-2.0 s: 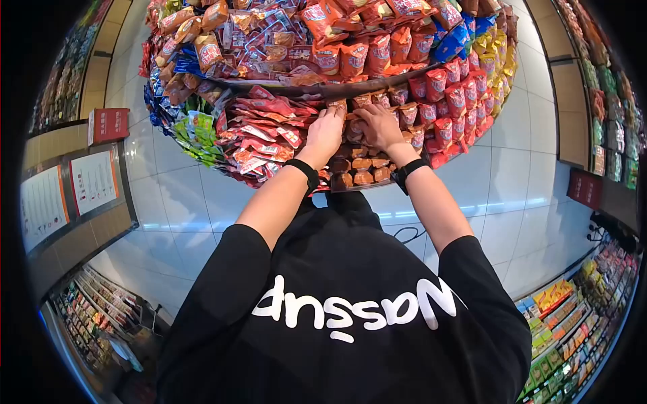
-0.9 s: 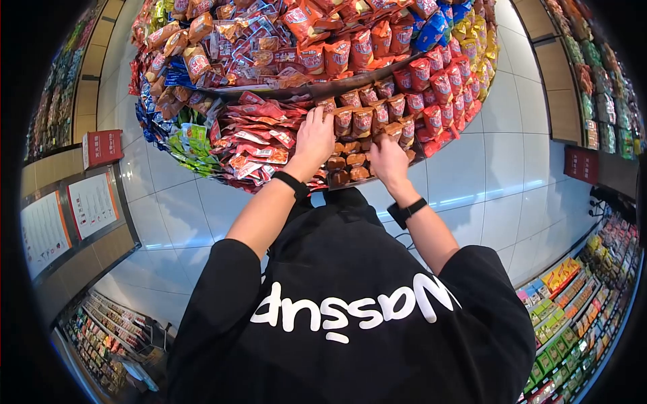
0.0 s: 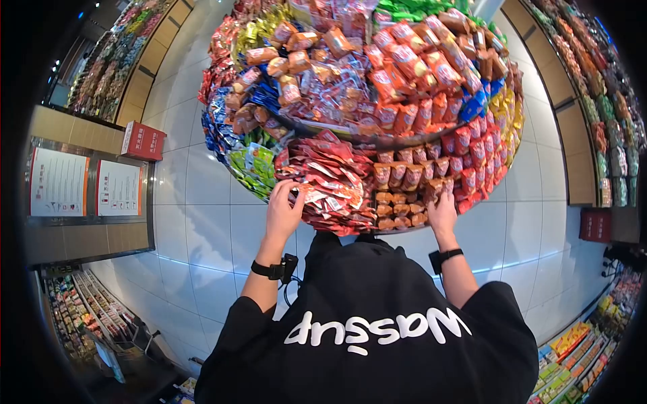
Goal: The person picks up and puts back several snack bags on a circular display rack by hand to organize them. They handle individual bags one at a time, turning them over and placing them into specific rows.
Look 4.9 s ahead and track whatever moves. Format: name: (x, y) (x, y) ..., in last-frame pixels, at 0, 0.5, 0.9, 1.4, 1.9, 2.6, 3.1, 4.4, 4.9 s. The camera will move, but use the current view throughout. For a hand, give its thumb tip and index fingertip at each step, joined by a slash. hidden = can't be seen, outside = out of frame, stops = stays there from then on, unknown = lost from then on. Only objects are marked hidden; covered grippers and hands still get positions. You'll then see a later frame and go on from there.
pair of brown snack bags: (287, 64) (287, 64) (274, 65) (289, 64) (272, 73) (330, 160) (326, 179) (429, 191) (428, 191)
brown snack bag: (289, 90) (289, 90) (289, 90) (289, 90) (289, 90) (288, 88) (287, 158) (341, 199) (362, 206)
brown snack bag: (275, 129) (275, 129) (275, 129) (275, 129) (278, 133) (287, 141) (296, 150) (321, 193) (348, 197)
left hand: (303, 195)/(297, 186) (262, 184)/(260, 177) (229, 181)/(228, 172) (222, 180)/(224, 173) (256, 132)/(257, 123) (292, 100)/(289, 100) (270, 180)/(291, 167) (329, 225)/(335, 204) (346, 227)/(357, 213)
right hand: (432, 199)/(439, 194) (363, 134)/(368, 126) (265, 75)/(287, 51) (280, 72)/(297, 60) (260, 93)/(276, 72) (327, 180)/(331, 154) (342, 197)/(328, 170) (413, 202)/(430, 201) (367, 218)/(379, 204)

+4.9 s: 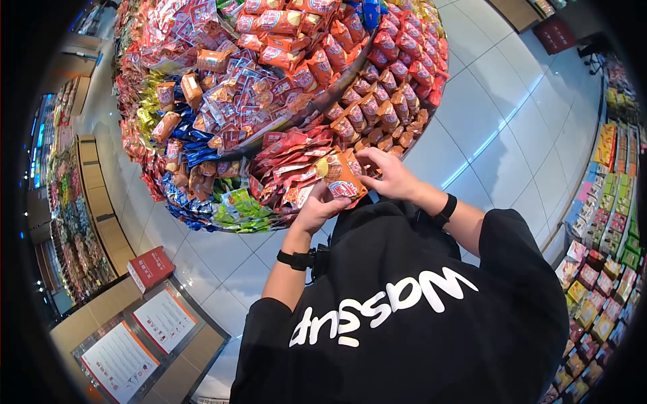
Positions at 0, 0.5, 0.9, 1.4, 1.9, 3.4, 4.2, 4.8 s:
brown snack bag: (344, 174) (374, 129) stops
brown snack bag: (329, 174) (327, 188) (318, 195) (347, 170) (354, 168) (362, 143) stops
left hand: (347, 202)/(347, 181) (341, 213)/(334, 187) (332, 215)/(329, 197) (352, 193)/(342, 183) (342, 190)/(335, 182) (326, 208)/(322, 201) stops
right hand: (358, 179)/(358, 158) (370, 139)/(381, 123) (367, 139)/(373, 130) (343, 189)/(351, 166) (362, 177)/(357, 158) (371, 134)/(380, 119) (363, 153)/(376, 142) (373, 139)/(386, 128)

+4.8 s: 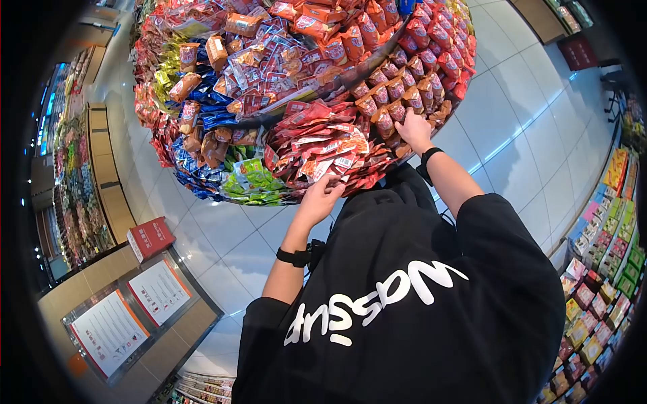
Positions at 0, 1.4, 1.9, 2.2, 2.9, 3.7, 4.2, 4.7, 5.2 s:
brown snack bag: hidden hidden hidden hidden (201, 147) (198, 172) (321, 161) (450, 96) (446, 94)
brown snack bag: hidden hidden hidden hidden hidden (202, 191) (311, 172) (420, 152) (440, 119)
left hand: (342, 187)/(338, 179) (380, 168)/(371, 165) (361, 176)/(356, 173) (327, 181)/(325, 177) (221, 147)/(201, 136) (188, 180)/(195, 171) (316, 167)/(323, 166) (419, 147)/(404, 144) (439, 126)/(441, 113)
right hand: (396, 122)/(410, 113) (420, 114)/(420, 110) (420, 115)/(418, 108) (418, 114)/(416, 101) (426, 171)/(428, 163) (392, 148)/(391, 143) (334, 191)/(308, 158) (451, 105)/(453, 95) (451, 105)/(453, 90)

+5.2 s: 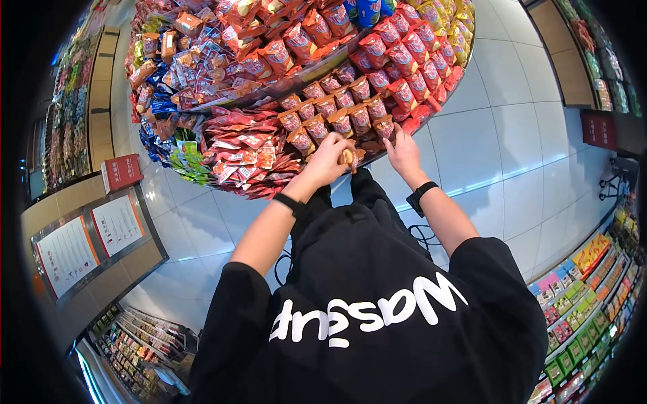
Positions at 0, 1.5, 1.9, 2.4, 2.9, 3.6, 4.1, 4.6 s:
brown snack bag: (384, 127) (384, 128) (372, 134) (378, 129) (387, 126) (386, 128) (367, 136) (367, 136)
brown snack bag: (349, 158) (361, 146) (357, 149) (360, 135) (366, 133) (367, 137) (349, 144) (349, 144)
left hand: (346, 164)/(352, 151) (341, 140)/(338, 142) (357, 160)/(356, 157) (370, 148)/(356, 136) (375, 140)/(359, 139) (367, 146)/(354, 141) (214, 180)/(215, 175) (172, 142)/(156, 141)
right hand: (386, 140)/(396, 124) (391, 141)/(398, 123) (370, 143)/(377, 131) (371, 140)/(376, 120) (387, 138)/(396, 116) (389, 142)/(400, 117) (382, 149)/(383, 132) (343, 175)/(350, 159)

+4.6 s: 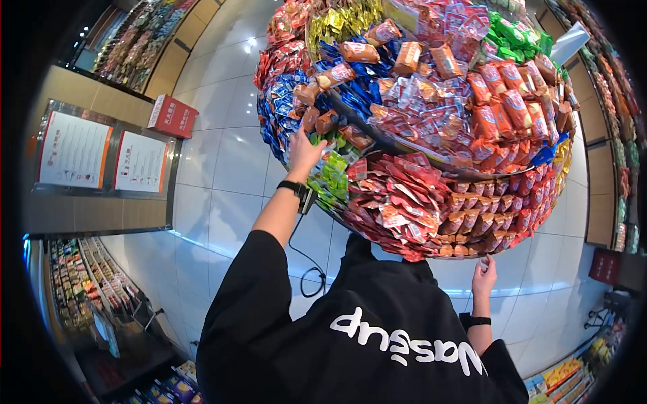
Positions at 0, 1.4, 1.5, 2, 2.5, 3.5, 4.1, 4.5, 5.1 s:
brown snack bag: (326, 121) (380, 218) (385, 223) (477, 250) (501, 240) (510, 243) stops
brown snack bag: (309, 119) (354, 236) (361, 242) (411, 218) (465, 262) (472, 243) stops
left hand: (324, 143)/(301, 126) (348, 245)/(368, 234) (352, 252)/(375, 241) (401, 243)/(411, 227) (453, 272)/(472, 250) (479, 246)/(472, 233) (471, 246)/(460, 238) (473, 247)/(459, 242) (393, 190)/(391, 179)
right hand: (479, 265)/(487, 254) (374, 237)/(375, 221) (380, 243)/(379, 225) (480, 260)/(482, 256) (480, 250)/(490, 249) (472, 258)/(476, 246) (502, 255)/(515, 243) (501, 258)/(501, 254) (487, 257)/(487, 254)

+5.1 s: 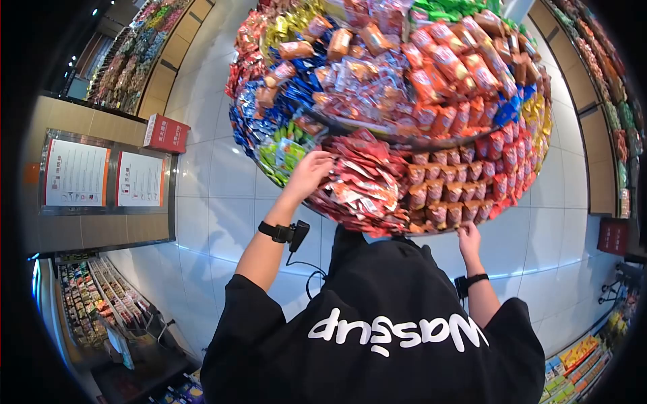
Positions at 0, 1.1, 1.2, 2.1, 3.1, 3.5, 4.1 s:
pair of brown snack bags: (266, 97) (253, 121) (247, 144) (274, 161) (346, 210) (431, 271) (444, 256)
brown snack bag: (311, 126) (311, 126) (311, 126) (421, 181) (423, 213) stops
left hand: (330, 164)/(330, 155) (251, 122)/(247, 112) (242, 145)/(243, 134) (270, 165)/(275, 150) (344, 226)/(347, 189) (428, 289)/(439, 251) (438, 262)/(436, 247)
right hand: (461, 229)/(461, 226) (306, 148)/(311, 141) (302, 137)/(308, 129) (402, 179)/(424, 180) (421, 230)/(435, 216) (455, 261)/(447, 255) (458, 253)/(456, 245)

